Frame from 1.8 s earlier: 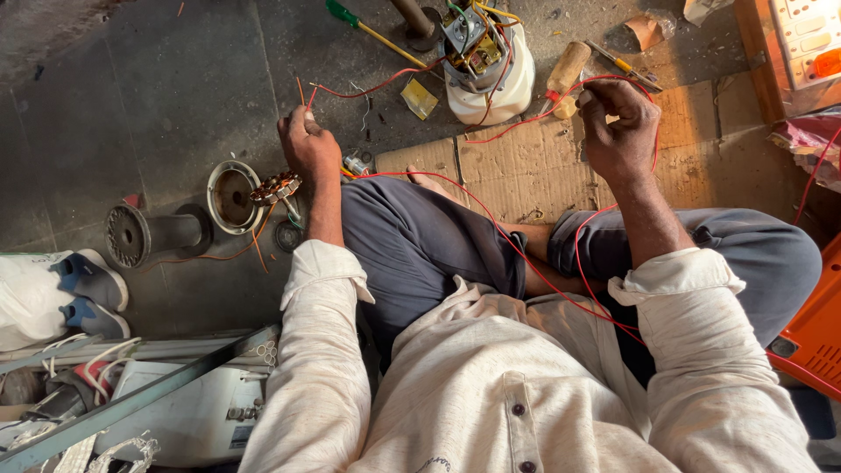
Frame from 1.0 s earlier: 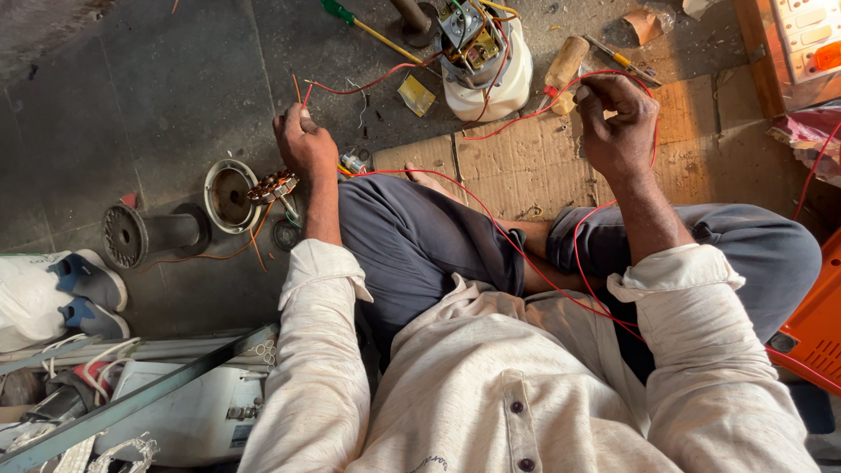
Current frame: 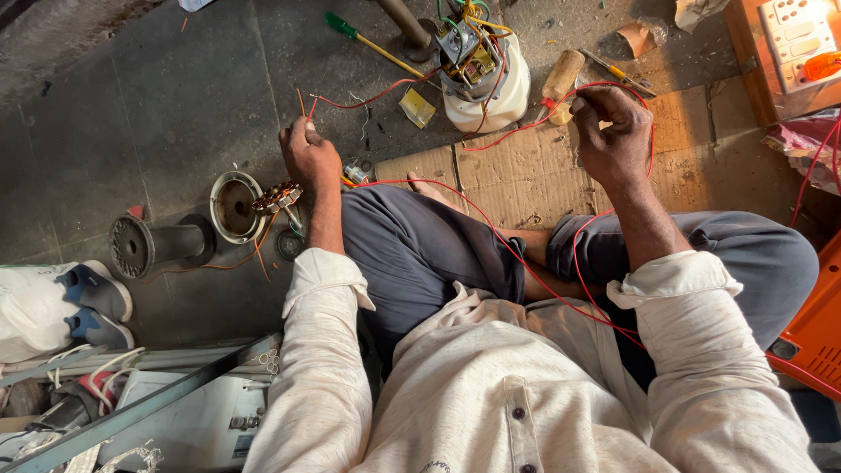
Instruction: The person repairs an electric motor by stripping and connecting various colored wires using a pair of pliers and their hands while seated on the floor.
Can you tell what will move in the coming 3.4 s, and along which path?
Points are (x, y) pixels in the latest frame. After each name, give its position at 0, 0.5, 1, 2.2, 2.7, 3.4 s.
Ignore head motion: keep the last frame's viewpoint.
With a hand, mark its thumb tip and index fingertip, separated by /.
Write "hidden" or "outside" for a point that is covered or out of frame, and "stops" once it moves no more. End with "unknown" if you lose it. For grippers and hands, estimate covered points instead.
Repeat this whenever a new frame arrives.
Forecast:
left hand: (310, 126)/(308, 120) (310, 124)/(308, 119) (337, 152)/(337, 153) (322, 125)/(320, 122) (323, 125)/(320, 119) (344, 143)/(340, 151)

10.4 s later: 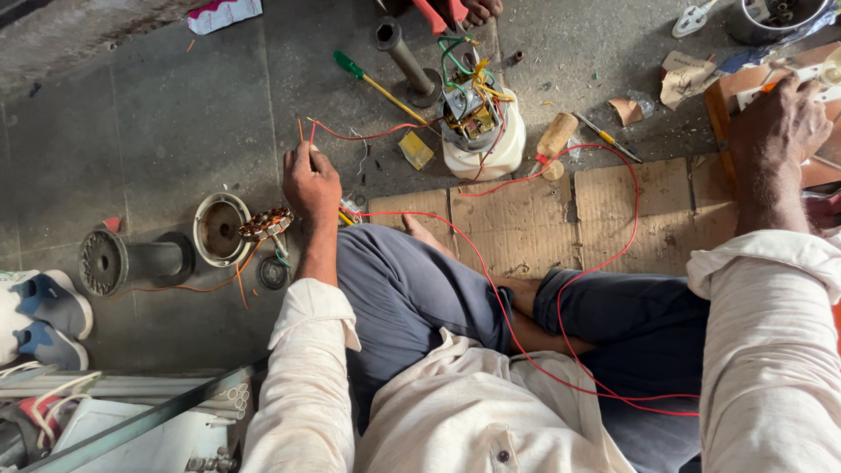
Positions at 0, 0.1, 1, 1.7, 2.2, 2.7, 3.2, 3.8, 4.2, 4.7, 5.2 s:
orange electrical plug: (770, 87) (771, 85) (775, 81) (774, 78) (774, 79) (775, 78) (775, 76) (808, 65) (798, 72) (796, 74) (794, 100)
thin orange wire: (301, 133) (302, 133) (299, 129) (299, 129) (300, 128) (300, 128) (301, 129) (305, 130) (306, 133) (308, 131) (320, 153)
left hand: (313, 150)/(310, 142) (313, 150)/(311, 141) (312, 147)/(310, 139) (312, 146)/(310, 142) (312, 147)/(310, 141) (311, 148)/(309, 139) (314, 146)/(312, 141) (316, 147)/(317, 146) (319, 150)/(319, 148) (318, 148)/(318, 144) (294, 203)/(298, 198)
right hand: (762, 111)/(791, 89) (765, 111)/(788, 93) (773, 109)/(795, 86) (766, 113)/(791, 91) (766, 111)/(796, 86) (762, 109)/(798, 80) (765, 103)/(798, 76) (780, 100)/(818, 74) (756, 106)/(810, 82) (745, 112)/(796, 91) (753, 117)/(830, 102)

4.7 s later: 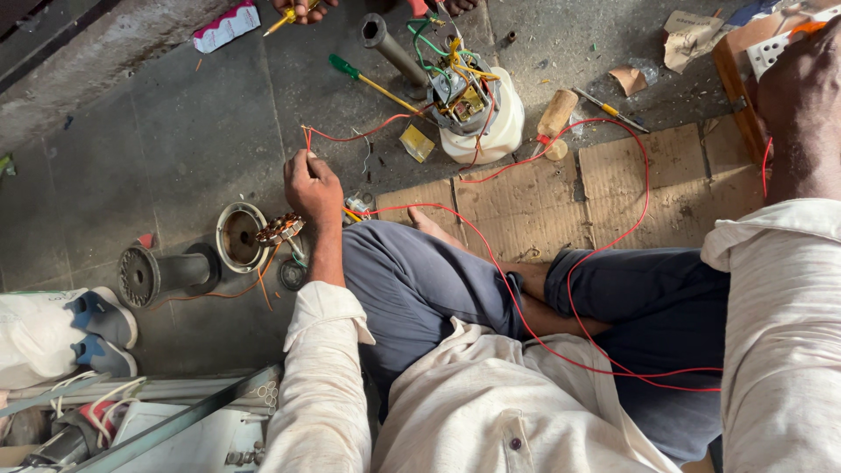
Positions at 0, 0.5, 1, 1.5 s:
long red test wire: (493, 251) (499, 247) (518, 247) (492, 278)
orange electrical plug: (808, 28) (805, 56) (728, 147) (686, 170)
thin orange wire: (307, 139) (321, 159) stops
left hand: (311, 156)/(311, 152) (294, 211)/(297, 207) (361, 236)/(366, 242) (357, 249)/(363, 249)
right hand: (755, 75)/(809, 46) (761, 79)/outside (734, 161)/(748, 156) (690, 185)/(706, 173)

